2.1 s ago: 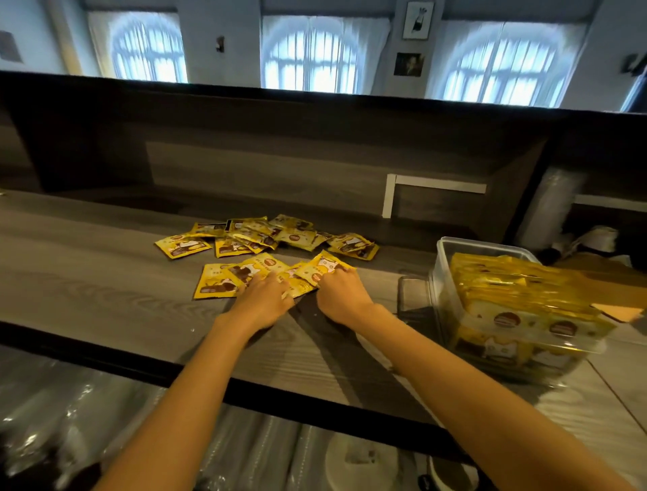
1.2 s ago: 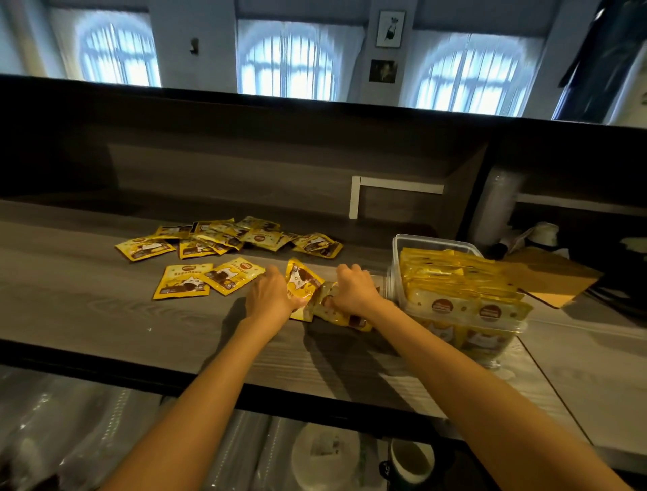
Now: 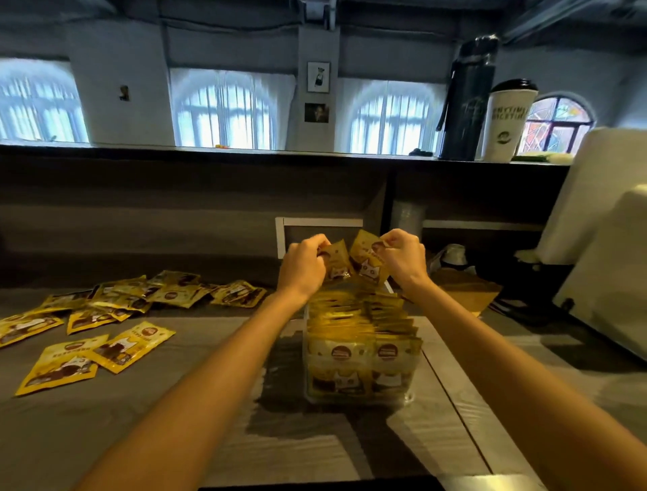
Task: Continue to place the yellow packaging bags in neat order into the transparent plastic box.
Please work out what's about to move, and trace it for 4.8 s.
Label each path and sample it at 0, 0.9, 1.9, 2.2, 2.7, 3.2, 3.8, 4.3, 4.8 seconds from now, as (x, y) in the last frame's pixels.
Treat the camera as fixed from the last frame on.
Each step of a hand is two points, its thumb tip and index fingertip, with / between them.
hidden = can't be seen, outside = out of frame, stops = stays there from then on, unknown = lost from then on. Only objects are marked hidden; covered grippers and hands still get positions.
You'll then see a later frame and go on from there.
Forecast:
yellow snack packet: (337, 261) (348, 287) (346, 295) hidden hidden hidden hidden hidden hidden
yellow snack packet: (368, 256) (375, 290) (378, 296) hidden hidden hidden hidden hidden hidden
yellow snack packet: (63, 364) (63, 364) (63, 364) (63, 364) (63, 364) (71, 356) (188, 359) (179, 365) (196, 303)
yellow snack packet: (129, 345) (129, 345) (129, 345) (129, 345) (138, 341) (146, 337) (229, 352) (234, 358) (253, 285)
left hand: (321, 252)/(332, 251) (331, 295)/(332, 304) (342, 277)/(343, 298) (324, 266)/(330, 275) (163, 273)/(173, 273) (83, 370)/(101, 362) (176, 358)/(181, 338) (188, 370)/(167, 327) (178, 289)/(184, 278)
right hand: (378, 244)/(377, 240) (375, 284)/(363, 289) (368, 273)/(365, 291) (369, 261)/(371, 287) (221, 268)/(226, 272) (115, 372)/(111, 354) (219, 332)/(232, 337) (221, 362)/(242, 320) (248, 274)/(247, 271)

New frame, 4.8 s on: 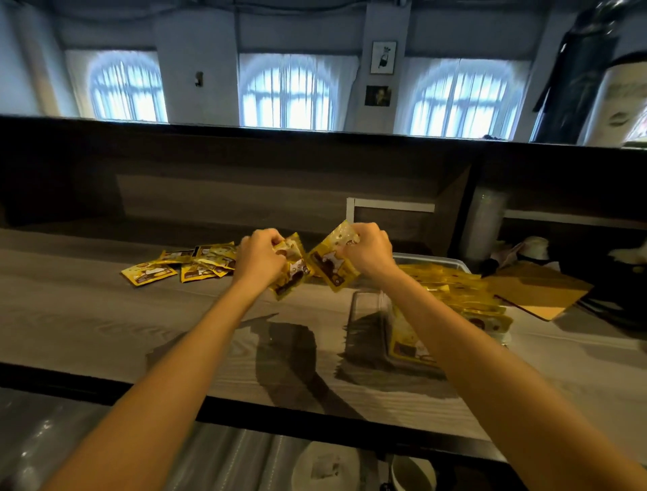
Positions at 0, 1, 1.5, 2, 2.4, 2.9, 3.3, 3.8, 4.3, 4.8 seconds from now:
yellow snack packet: (291, 265) (422, 249) (425, 266) hidden hidden hidden hidden hidden hidden hidden
yellow snack packet: (335, 256) (454, 249) (455, 270) (450, 271) hidden hidden hidden hidden hidden hidden
yellow snack packet: (265, 260) (265, 260) (265, 260) (265, 260) (265, 260) (265, 260) (262, 258) (278, 290) (271, 322) (266, 314)
yellow snack packet: (311, 263) (311, 263) (311, 263) (311, 263) (311, 263) (311, 263) (310, 261) (313, 287) (320, 319) (323, 312)
left hand: (279, 250)/(284, 242) (407, 251)/(421, 250) (412, 256)/(418, 268) (403, 237)/(407, 242) (350, 220)/(357, 221) (254, 285)/(249, 264) (270, 275)/(265, 271) (266, 300)/(266, 310) (278, 312)/(241, 299) (265, 302)/(261, 296)
right hand: (338, 244)/(336, 241) (453, 248)/(447, 247) (444, 264)/(441, 280) (444, 250)/(439, 266) (394, 223)/(388, 220) (293, 287)/(298, 270) (292, 281)/(301, 270) (309, 297)/(312, 306) (312, 321)/(331, 299) (321, 290)/(324, 284)

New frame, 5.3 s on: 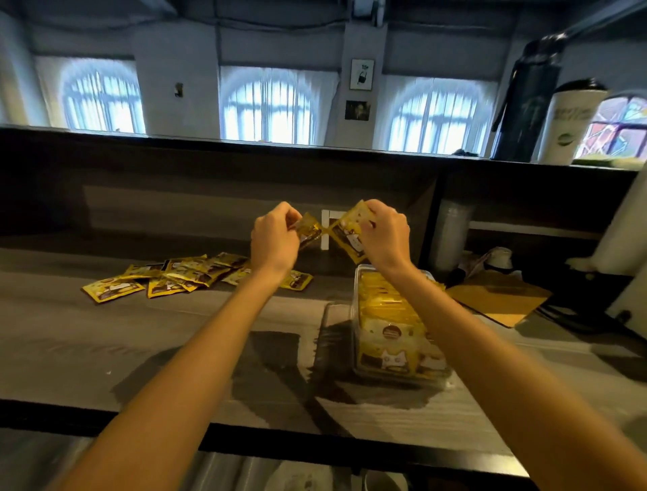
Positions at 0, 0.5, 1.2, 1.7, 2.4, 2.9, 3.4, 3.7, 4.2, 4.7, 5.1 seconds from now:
yellow snack packet: (307, 230) (391, 249) (389, 278) hidden hidden hidden hidden hidden hidden hidden hidden
yellow snack packet: (351, 231) (423, 250) (415, 281) hidden hidden hidden hidden hidden hidden hidden hidden
yellow snack packet: (239, 276) (239, 276) (239, 276) (239, 276) (239, 276) (244, 278) (254, 316) (252, 334) (249, 332) (279, 235) (367, 228)
yellow snack packet: (295, 280) (295, 280) (295, 280) (295, 280) (295, 280) (286, 280) (292, 312) (289, 328) (297, 331) (320, 239) (409, 234)
left hand: (290, 222)/(297, 214) (374, 240)/(387, 240) (389, 265)/(385, 283) (375, 252)/(378, 261) (249, 284)/(251, 274) (251, 293)/(251, 292) (239, 325)/(230, 341) (248, 319)/(227, 316) (237, 327)/(221, 292) (264, 239)/(267, 233) (354, 227)/(363, 219)
right hand: (361, 217)/(361, 211) (437, 235)/(437, 225) (410, 270)/(401, 278) (411, 244)/(405, 264) (275, 295)/(280, 282) (280, 297)/(292, 290) (296, 321)/(300, 322) (291, 316)/(303, 310) (291, 314)/(301, 301) (333, 229)/(328, 231) (428, 230)/(423, 231)

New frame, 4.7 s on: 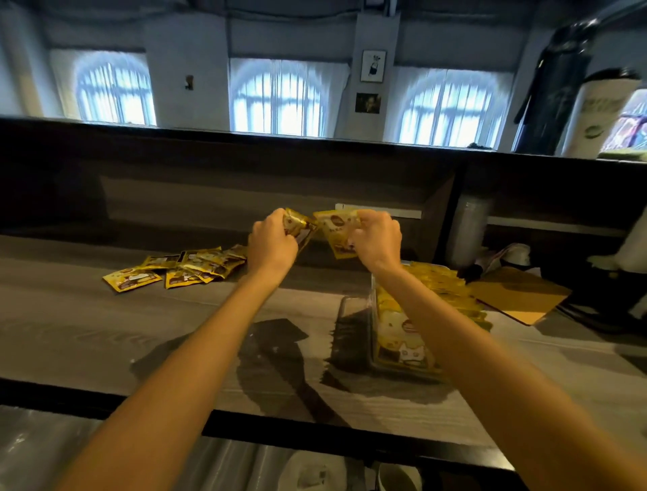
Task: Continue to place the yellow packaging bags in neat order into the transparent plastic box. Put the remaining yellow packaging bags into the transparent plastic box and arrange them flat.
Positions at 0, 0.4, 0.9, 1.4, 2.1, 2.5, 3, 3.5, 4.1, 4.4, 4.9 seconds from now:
yellow snack packet: (297, 228) (384, 222) (405, 260) (404, 270) hidden hidden hidden hidden hidden hidden hidden
yellow snack packet: (339, 232) (428, 228) (432, 252) (433, 274) hidden hidden hidden hidden hidden hidden hidden
yellow snack packet: hidden hidden hidden hidden hidden hidden hidden (197, 253) (241, 270) (246, 301) (271, 320)
yellow snack packet: hidden hidden hidden hidden hidden hidden (205, 265) (205, 266) (247, 293) (291, 330) (307, 344)
yellow snack packet: (131, 278) (131, 278) (131, 278) (131, 278) (131, 278) (131, 278) (131, 278) (129, 279) (173, 289) (207, 321) (238, 340)
pile of yellow snack packets: (197, 267) (197, 267) (197, 267) (197, 267) (197, 267) (197, 267) (197, 267) (199, 277) (246, 303) (288, 326) (309, 353)
left hand: (283, 231)/(286, 225) (373, 220)/(381, 213) (404, 256)/(412, 262) (399, 261)/(401, 270) (397, 253)/(395, 269) (304, 219)/(309, 228) (187, 272)/(181, 263) (188, 263)/(175, 261) (225, 282)/(226, 272) (266, 316)/(264, 300) (265, 322)/(261, 306)
right hand: (352, 222)/(346, 224) (448, 224)/(443, 225) (453, 248)/(449, 245) (444, 263)/(436, 275) (437, 256)/(436, 272) (340, 225)/(334, 224) (223, 275)/(234, 265) (208, 255)/(215, 242) (251, 279)/(251, 273) (283, 300)/(281, 302) (303, 317)/(307, 308)

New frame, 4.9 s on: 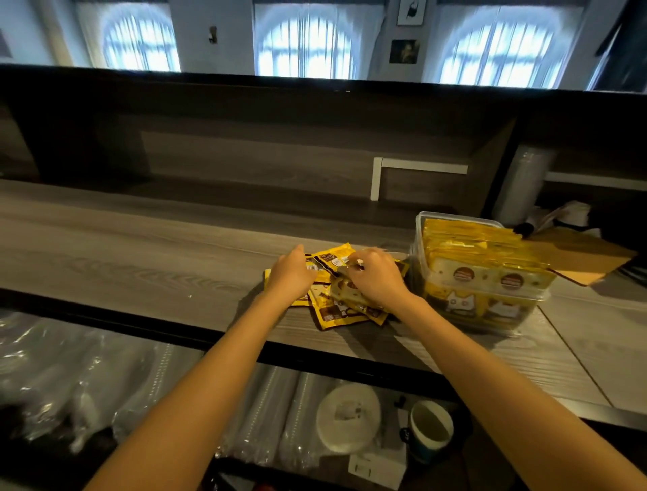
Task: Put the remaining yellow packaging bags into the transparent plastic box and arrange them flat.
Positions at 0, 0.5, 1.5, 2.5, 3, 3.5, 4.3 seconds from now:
yellow snack packet: (314, 268) (312, 253) (288, 224) (417, 165) (464, 146) (464, 177) (451, 220)
yellow snack packet: (350, 292) (353, 291) (329, 219) (470, 156) (483, 178) (512, 188) (479, 215)
left hand: (308, 269)/(304, 255) (302, 255)/(297, 244) (286, 232)/(275, 209) (443, 165)/(435, 174) (455, 166)/(464, 165) (447, 171)/(463, 155) (436, 216)/(444, 226)
right hand: (346, 266)/(348, 258) (332, 258)/(346, 253) (338, 217)/(343, 210) (479, 163)/(476, 154) (492, 172)/(493, 161) (521, 177)/(525, 181) (485, 210)/(476, 210)

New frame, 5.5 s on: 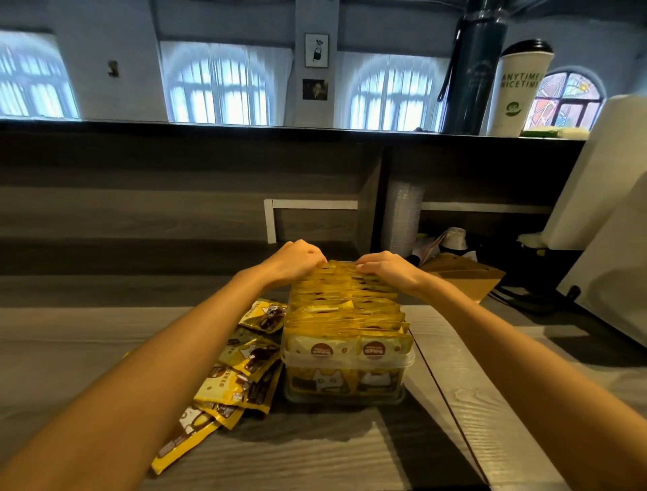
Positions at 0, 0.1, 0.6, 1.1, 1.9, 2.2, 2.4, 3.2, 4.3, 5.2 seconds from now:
yellow snack packet: (110, 377) (110, 377) (110, 377) (136, 378) (136, 351) (113, 327) (115, 293) (310, 216) (333, 262) hidden
yellow snack packet: (224, 387) (224, 387) (224, 387) (198, 381) (192, 353) (188, 329) (181, 292) (360, 219) (358, 263) (348, 273)
left hand: (322, 260)/(328, 270) (321, 259)/(327, 273) (280, 243)/(291, 240) (139, 389)/(130, 374) (147, 361)/(115, 338) (104, 329)/(93, 317) (103, 304)/(97, 279) (288, 219)/(297, 204) (320, 256)/(326, 259) (191, 271)/(210, 266)
right hand: (354, 264)/(348, 273) (354, 264)/(350, 276) (329, 245)/(323, 233) (208, 371)/(213, 348) (189, 358)/(221, 328) (197, 332)/(202, 350) (167, 301)/(187, 313) (364, 204)/(360, 200) (356, 256)/(347, 259) (263, 267)/(254, 249)

